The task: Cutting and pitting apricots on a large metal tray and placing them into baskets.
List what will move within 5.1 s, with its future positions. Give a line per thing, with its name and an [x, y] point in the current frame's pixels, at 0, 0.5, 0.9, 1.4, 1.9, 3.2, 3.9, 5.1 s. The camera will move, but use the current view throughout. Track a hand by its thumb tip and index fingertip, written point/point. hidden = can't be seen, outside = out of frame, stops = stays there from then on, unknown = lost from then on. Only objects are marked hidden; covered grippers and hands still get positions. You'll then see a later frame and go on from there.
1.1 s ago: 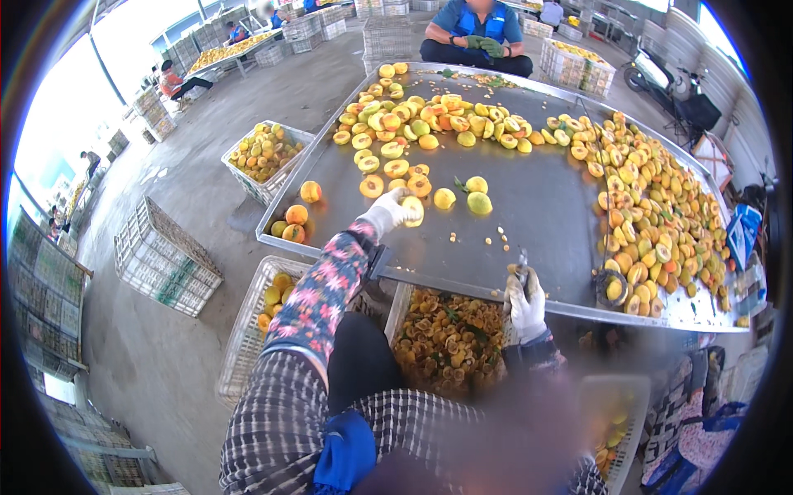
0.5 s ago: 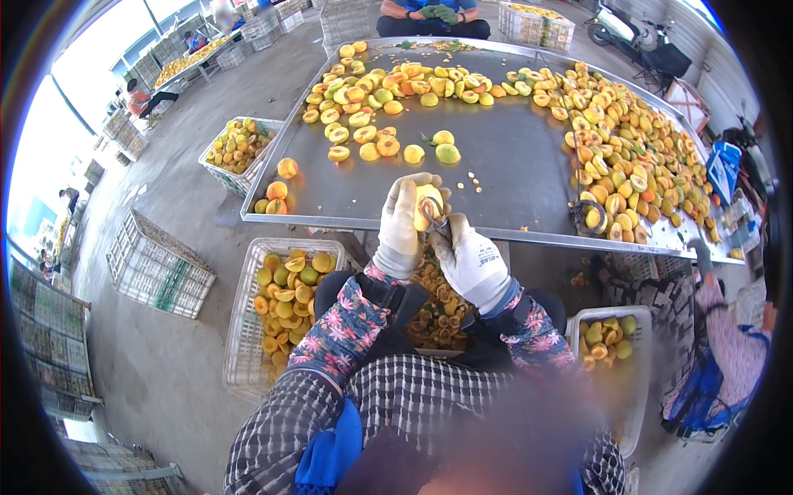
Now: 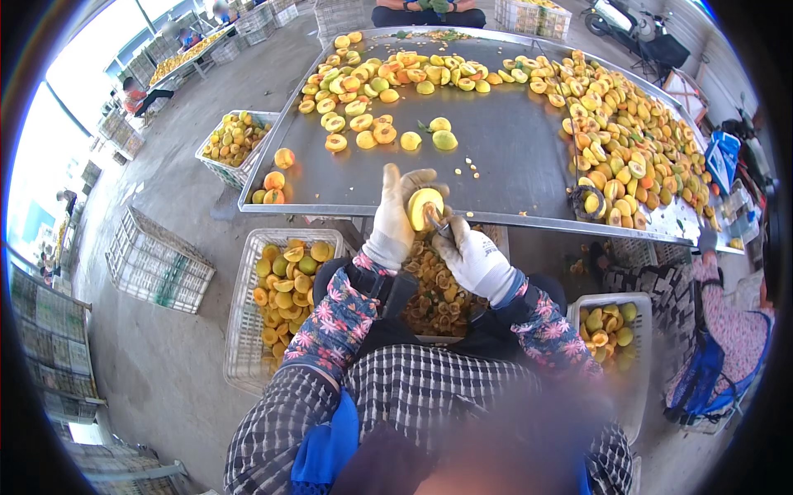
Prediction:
metal pitting knife: [439, 224] [435, 242] [446, 234] [448, 242] [490, 233] [460, 188] [442, 222] [435, 228]
yellow apricot half: [425, 208] [430, 225] [437, 216] [445, 220] hidden hidden hidden hidden
orange apricot half: [384, 132] [384, 132] [384, 132] [384, 132] [384, 132] [402, 178] [433, 204] [427, 208]
left hand: [407, 172]/[440, 185] [409, 176]/[435, 205] [417, 170]/[441, 192] [426, 179]/[450, 200] [360, 238]/[356, 234] [397, 159]/[405, 157] [413, 180]/[428, 179] [399, 176]/[427, 190]
right hand: [442, 243]/[446, 229] [433, 258]/[432, 246] [450, 240]/[442, 259] [457, 243]/[447, 266] [494, 250]/[492, 256] [461, 207]/[462, 201] [439, 240]/[447, 225] [437, 246]/[442, 232]

